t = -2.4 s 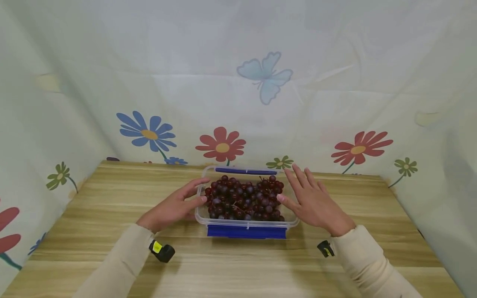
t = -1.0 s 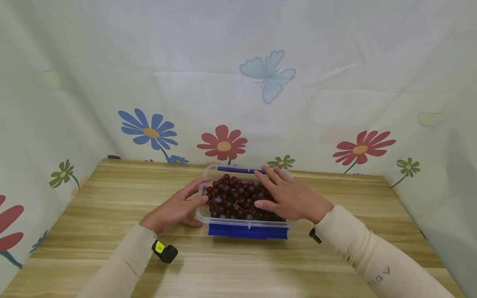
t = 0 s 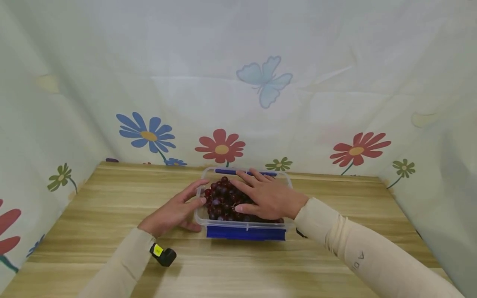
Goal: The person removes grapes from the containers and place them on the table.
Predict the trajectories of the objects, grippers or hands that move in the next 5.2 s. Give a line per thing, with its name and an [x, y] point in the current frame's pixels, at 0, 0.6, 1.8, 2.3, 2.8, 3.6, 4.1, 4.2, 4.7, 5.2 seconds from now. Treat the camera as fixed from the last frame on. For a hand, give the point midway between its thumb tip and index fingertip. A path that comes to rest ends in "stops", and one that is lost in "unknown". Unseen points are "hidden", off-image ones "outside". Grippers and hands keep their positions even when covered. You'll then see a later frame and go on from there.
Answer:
bunch of dark red grapes: [231, 193] [231, 193] [231, 193] [231, 193] [231, 193] [221, 190] [223, 188] [223, 187] [223, 183] [220, 179]
right hand: [229, 193] [223, 190] [217, 189] [221, 184] [220, 185] [218, 193] [220, 193] [220, 193] [222, 187] [223, 182]

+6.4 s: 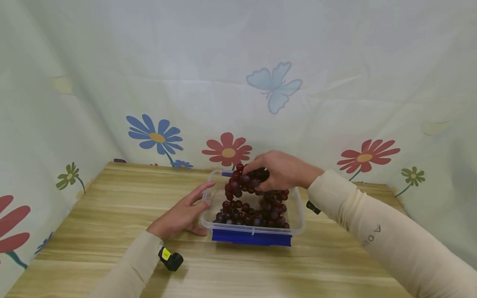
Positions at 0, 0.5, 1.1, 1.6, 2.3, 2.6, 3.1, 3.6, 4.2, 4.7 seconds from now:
bunch of dark red grapes: [251, 180] [258, 178] [264, 175] [269, 175] [278, 174] [283, 172] [290, 171] [297, 169] [304, 167] [310, 168]
right hand: [245, 182] [252, 178] [257, 175] [262, 175] [273, 172] [278, 172] [284, 172] [291, 168] [297, 167] [303, 168]

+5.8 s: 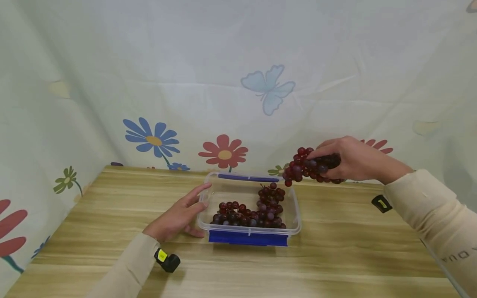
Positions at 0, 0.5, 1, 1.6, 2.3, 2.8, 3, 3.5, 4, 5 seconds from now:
bunch of dark red grapes: [315, 166] [318, 169] [326, 168] [326, 178] [326, 186] [322, 191] [321, 193] [320, 192] [322, 195] [327, 200]
right hand: [309, 167] [313, 171] [320, 173] [319, 184] [317, 191] [313, 196] [311, 197] [307, 197] [310, 201] [321, 206]

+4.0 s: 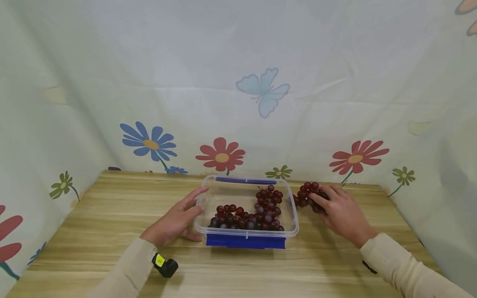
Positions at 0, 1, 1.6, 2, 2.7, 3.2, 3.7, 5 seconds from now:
right hand: [308, 202] [319, 208] [318, 207] [315, 208] [312, 200] [303, 198] [289, 197] [251, 203]

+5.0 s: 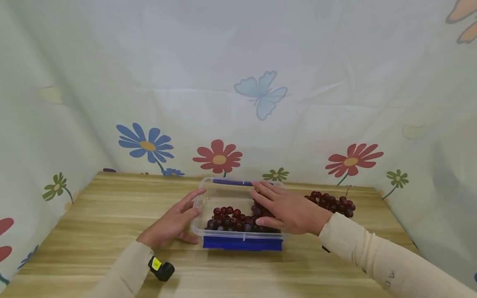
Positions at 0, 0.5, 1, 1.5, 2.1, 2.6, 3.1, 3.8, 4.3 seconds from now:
right hand: [249, 205] [237, 207] [230, 209] [222, 211] [218, 215] [216, 217] [216, 220] [218, 228] [218, 229]

